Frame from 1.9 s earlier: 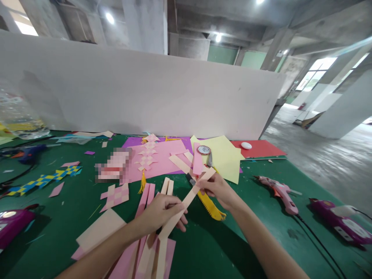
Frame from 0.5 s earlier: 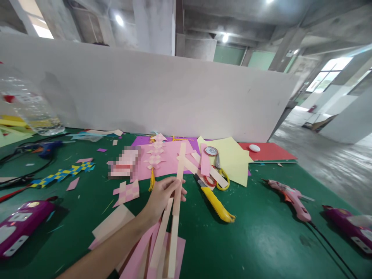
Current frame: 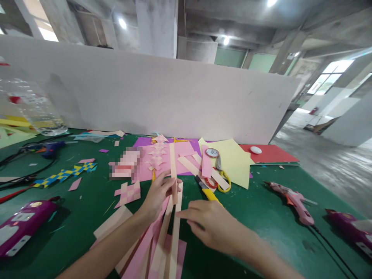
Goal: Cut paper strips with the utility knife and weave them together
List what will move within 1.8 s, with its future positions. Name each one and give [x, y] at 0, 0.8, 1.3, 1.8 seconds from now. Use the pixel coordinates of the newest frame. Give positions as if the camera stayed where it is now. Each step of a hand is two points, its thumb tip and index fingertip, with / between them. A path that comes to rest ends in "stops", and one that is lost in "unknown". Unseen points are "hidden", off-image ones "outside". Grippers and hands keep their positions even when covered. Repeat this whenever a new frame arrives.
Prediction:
beige paper strip: [173, 174] [170, 187] [173, 183] [170, 180]
beige paper strip: [176, 229] [190, 215] [182, 203] [182, 198]
left hand: [176, 177]/[177, 172] [176, 186]/[179, 187] [178, 190]/[184, 190] [192, 210]/[194, 186]
right hand: [196, 268]/[190, 266] [193, 208]/[192, 211] [193, 196]/[187, 195] [210, 200]/[205, 185]

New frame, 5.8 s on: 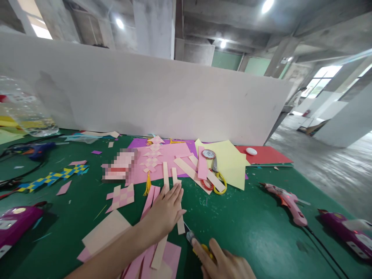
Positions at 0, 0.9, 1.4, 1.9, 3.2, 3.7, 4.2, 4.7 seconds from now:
yellow utility knife: [201, 247] [198, 227] [197, 225] [203, 241] [199, 221] [205, 237] stops
beige paper strip: [178, 200] [178, 201] [178, 201] [185, 213] [185, 212] [190, 228] stops
left hand: [187, 210]/[187, 190] [185, 210]/[185, 191] [187, 210]/[188, 192] [192, 219]/[193, 198] [191, 221]/[192, 198] [195, 224]/[195, 206] [194, 229]/[192, 201] [194, 230]/[191, 201]
right hand: [207, 255]/[196, 240] [203, 240]/[190, 221] [204, 239]/[191, 219] [213, 253]/[198, 234] [208, 234]/[195, 215] [213, 250]/[197, 227] [214, 251]/[199, 230] [216, 254]/[201, 232]

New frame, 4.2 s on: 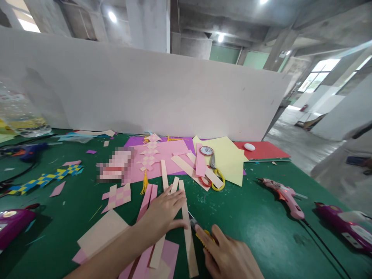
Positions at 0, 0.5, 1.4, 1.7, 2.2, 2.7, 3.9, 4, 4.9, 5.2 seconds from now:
yellow utility knife: [203, 235] [204, 236] [199, 220] [198, 217] [199, 224] [197, 214] [202, 200] stops
beige paper strip: [187, 226] [187, 225] [187, 225] [187, 225] [185, 231] stops
beige paper strip: [161, 240] [161, 240] [161, 240] [161, 240] [161, 240] [161, 240] [161, 240] [161, 240] [162, 222] [156, 218]
left hand: [191, 226]/[189, 199] [191, 228]/[188, 199] [191, 230]/[188, 198] [191, 228]/[189, 198] [191, 234]/[187, 197] [191, 233]/[188, 197] [184, 201]/[184, 196] [178, 193]/[175, 194] [172, 195]/[173, 195] [169, 195]/[172, 191]
right hand: [212, 248]/[196, 227] [213, 251]/[198, 229] [206, 230]/[194, 212] [205, 227]/[194, 209] [209, 238]/[195, 218] [204, 225]/[193, 208] [204, 204]/[197, 189] stops

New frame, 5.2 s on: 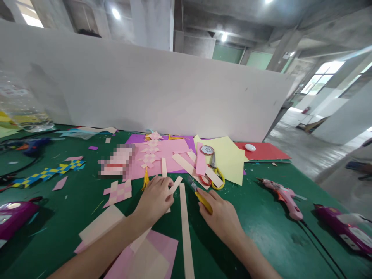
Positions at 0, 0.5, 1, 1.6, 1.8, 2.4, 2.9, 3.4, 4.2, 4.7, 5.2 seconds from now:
yellow utility knife: [202, 199] [202, 197] [203, 198] [205, 198] [205, 198] [205, 202] [209, 222] [206, 242] [200, 243] [201, 240] [204, 237]
beige paper strip: [157, 213] [158, 205] [172, 193] [187, 192] [187, 192] [182, 189] stops
left hand: [169, 193]/[173, 188] [171, 178]/[169, 174] [168, 172]/[166, 167] [177, 180]/[174, 171] [180, 187]/[185, 179] [182, 207]/[189, 200] [182, 206]/[189, 201] [183, 206]/[188, 199] [184, 207]/[187, 200] [183, 207]/[187, 201] [185, 211]/[186, 202]
right hand: [203, 202]/[198, 188] [203, 202]/[199, 188] [204, 201]/[200, 187] [206, 201]/[202, 187] [206, 201]/[201, 187] [207, 207]/[201, 191] [216, 229]/[202, 212] [223, 254]/[205, 239] [214, 257]/[199, 236] [215, 256]/[199, 234] [214, 251]/[200, 230]

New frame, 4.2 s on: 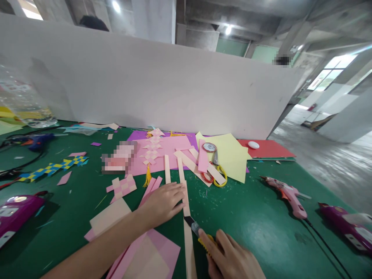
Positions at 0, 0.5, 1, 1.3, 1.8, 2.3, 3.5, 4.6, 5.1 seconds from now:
yellow utility knife: [202, 239] [203, 236] [206, 233] [202, 241] [207, 236] [206, 234] [206, 235] [204, 230] [204, 229]
left hand: [186, 203]/[189, 197] [185, 203]/[189, 197] [187, 207]/[188, 198] [187, 202]/[188, 201] [185, 203]/[186, 204] [185, 203]/[187, 203] [189, 211]/[193, 206] stops
right hand: [216, 253]/[201, 232] [217, 252]/[201, 230] [216, 247]/[203, 226] [218, 255]/[201, 235] [220, 251]/[204, 229] [217, 248]/[204, 227] [216, 249]/[203, 228] [215, 245]/[203, 223] [215, 244]/[203, 222]

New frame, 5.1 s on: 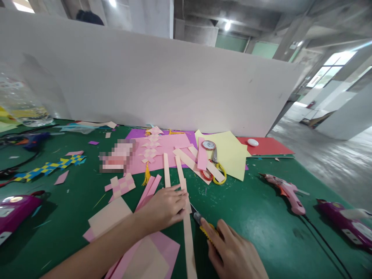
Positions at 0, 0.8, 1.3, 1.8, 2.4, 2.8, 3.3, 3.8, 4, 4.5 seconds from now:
yellow utility knife: [203, 226] [202, 223] [203, 231] [201, 224] [200, 221] [199, 216] [198, 214] [203, 226] [201, 222] [200, 215]
left hand: [187, 208]/[191, 201] [187, 209]/[191, 201] [189, 213]/[191, 194] [189, 216]/[190, 194] [190, 216]/[190, 194] [190, 216]/[190, 193] [189, 213]/[191, 197] [191, 216]/[188, 196] stops
right hand: [215, 241]/[202, 220] [211, 237]/[200, 216] [214, 245]/[201, 225] [210, 238]/[199, 218] [209, 233]/[198, 214] [207, 226]/[197, 207] [206, 224]/[196, 207] [211, 236]/[199, 217] [210, 232]/[198, 214] [208, 225]/[197, 208]

